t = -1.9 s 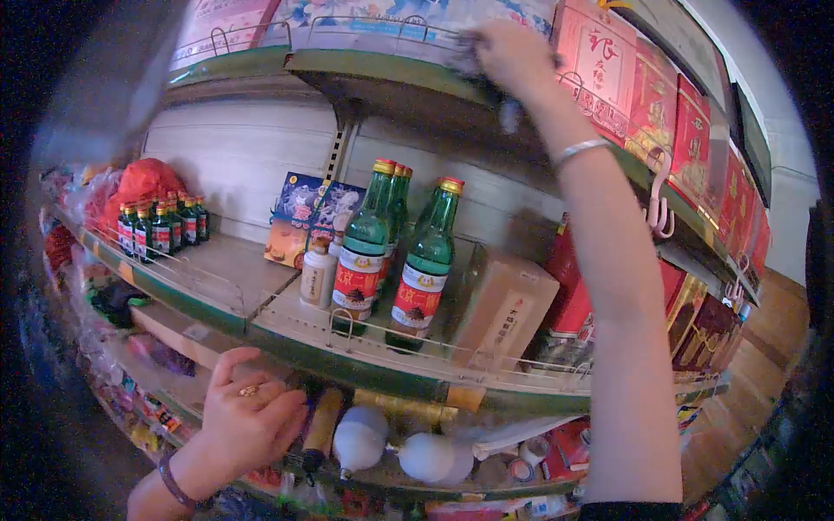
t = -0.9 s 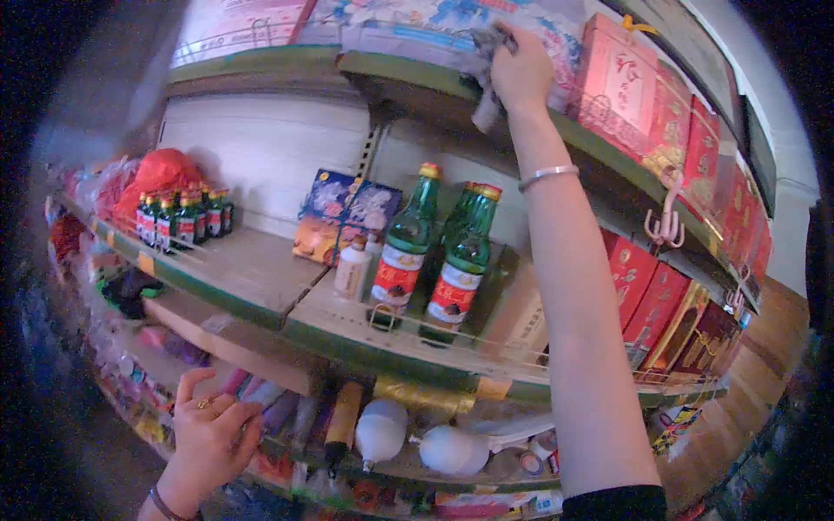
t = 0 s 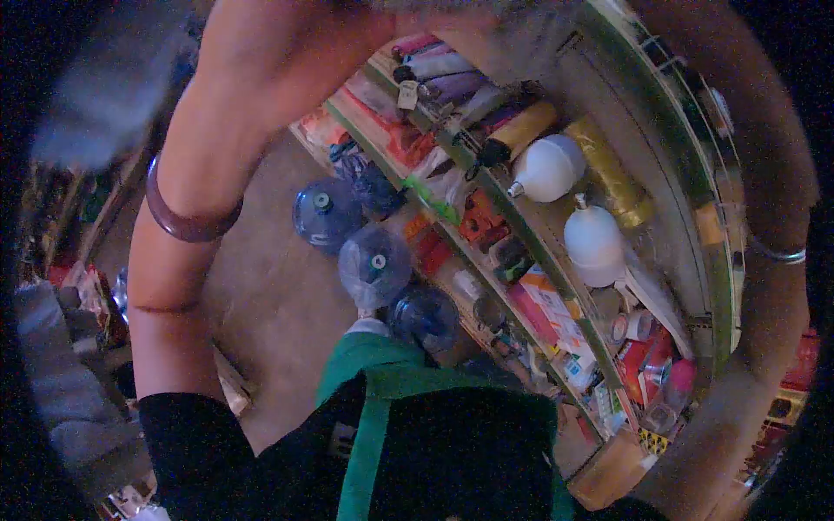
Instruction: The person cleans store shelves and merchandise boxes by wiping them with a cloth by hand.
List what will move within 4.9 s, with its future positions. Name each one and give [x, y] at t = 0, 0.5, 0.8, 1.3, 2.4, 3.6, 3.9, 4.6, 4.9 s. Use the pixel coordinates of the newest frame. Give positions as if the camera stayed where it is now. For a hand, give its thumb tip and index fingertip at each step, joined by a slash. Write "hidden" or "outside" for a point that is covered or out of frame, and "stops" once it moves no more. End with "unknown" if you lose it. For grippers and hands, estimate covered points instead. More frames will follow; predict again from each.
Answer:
gray cleaning cloth: [534, 33] [689, 153] [685, 54] hidden hidden hidden hidden hidden hidden
right hand: outside [763, 121]/[734, 73] unknown

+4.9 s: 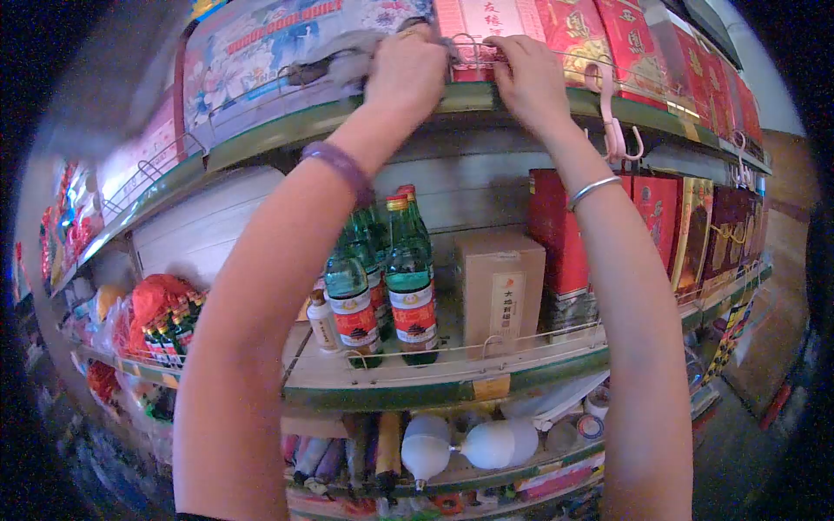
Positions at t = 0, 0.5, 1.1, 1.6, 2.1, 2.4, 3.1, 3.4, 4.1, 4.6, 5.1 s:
gray cleaning cloth: [358, 63] [302, 65] [302, 68] [323, 63] [386, 60] [330, 69] [317, 76] [323, 74] [321, 74] [315, 70] [298, 81]
left hand: [420, 67]/[421, 62] [356, 76]/[350, 73] [328, 82]/[330, 77] [352, 78]/[354, 73] [440, 34]/[431, 23] [327, 66]/[331, 47] [298, 76]/[293, 45] [297, 66]/[290, 41] [286, 69]/[278, 42] [281, 58]/[272, 41] [271, 85]/[268, 56]

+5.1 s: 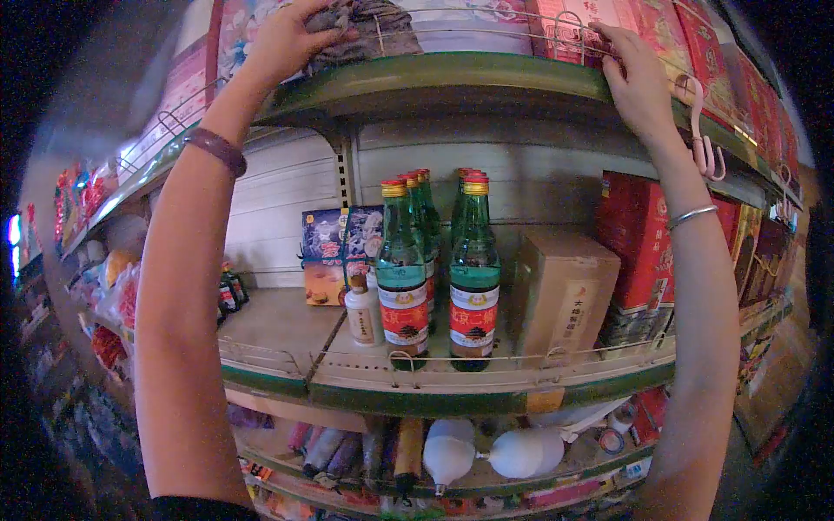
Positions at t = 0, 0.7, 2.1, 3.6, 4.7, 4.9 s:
gray cleaning cloth: [365, 33] [363, 31] outside [483, 27] [399, 33] [406, 32]
left hand: [332, 32]/[331, 1] [349, 24]/[340, 7] outside [454, 9]/[457, 1] [383, 31]/[399, 14] [392, 33]/[402, 16]

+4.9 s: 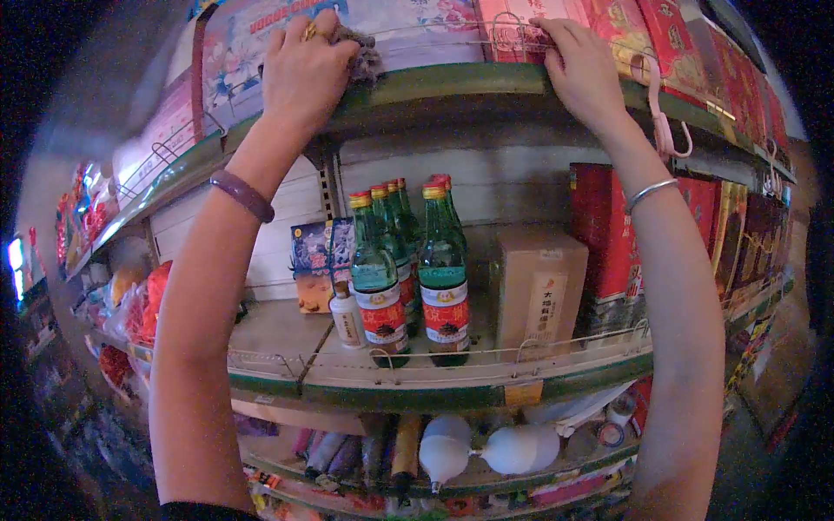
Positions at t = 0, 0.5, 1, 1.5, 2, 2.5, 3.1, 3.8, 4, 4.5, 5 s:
gray cleaning cloth: [354, 57] [345, 59] [366, 60] [254, 53] [334, 23] [295, 66] [279, 80] [303, 92] [291, 94] [242, 114] [309, 63]
left hand: [341, 60]/[349, 44] [327, 69]/[353, 51] [346, 66]/[374, 48] [242, 60]/[249, 34] [306, 31]/[298, 30] [279, 61]/[285, 49] [267, 72]/[279, 55] [289, 81]/[293, 63] [272, 86]/[280, 74] [225, 110]/[224, 105] [286, 58]/[284, 33]

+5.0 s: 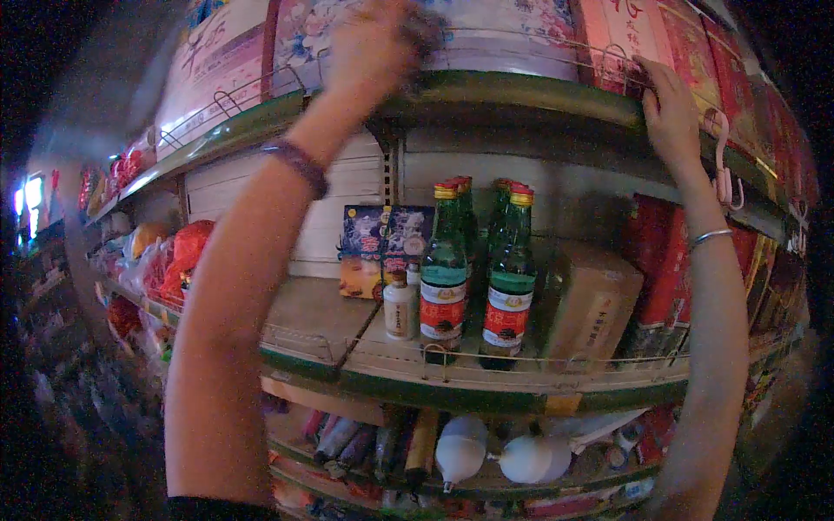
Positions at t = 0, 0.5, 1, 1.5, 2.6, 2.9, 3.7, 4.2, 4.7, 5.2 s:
gray cleaning cloth: [414, 42] [341, 64] [328, 72] [324, 71] [335, 70] [329, 66] [259, 75] [366, 74] [335, 66] [336, 76]
left hand: [390, 31]/[394, 5] [329, 58]/[355, 33] [308, 56]/[336, 31] [307, 78]/[327, 41] [344, 35]/[332, 32] [331, 30]/[333, 19] [267, 71]/[267, 47] [306, 189]/[289, 130] [268, 109]/[247, 75] [266, 105]/[250, 80]
right hand: [654, 88]/[644, 56] [655, 90]/[644, 56] [655, 88]/[644, 57] [650, 88]/[641, 55] [652, 87]/[643, 56] [650, 87]/[642, 55] [639, 77]/[640, 52] [398, 67]/[360, 32] [320, 54]/[309, 44] [327, 70]/[317, 47]

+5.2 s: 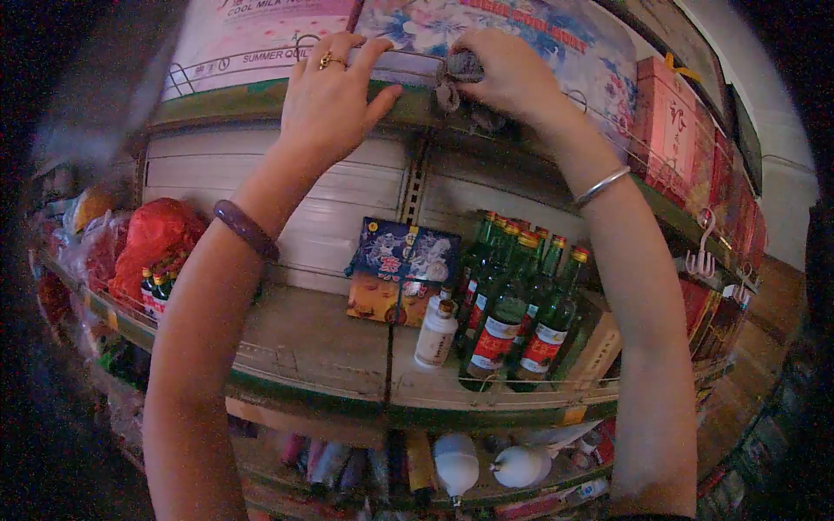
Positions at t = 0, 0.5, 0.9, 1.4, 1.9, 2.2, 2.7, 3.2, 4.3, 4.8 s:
gray cleaning cloth: [469, 89] [464, 83] [468, 72] [494, 70] [489, 71] [539, 58] [523, 92] [526, 92] [529, 122] [476, 89]
right hand: [463, 77]/[460, 47] [462, 70]/[459, 41] [459, 64]/[463, 42] [489, 34]/[497, 20] [521, 35]/[506, 9] [547, 32]/[556, 15] [541, 90]/[531, 58] [545, 89]/[529, 57] [541, 106]/[535, 76] [481, 69]/[485, 58]

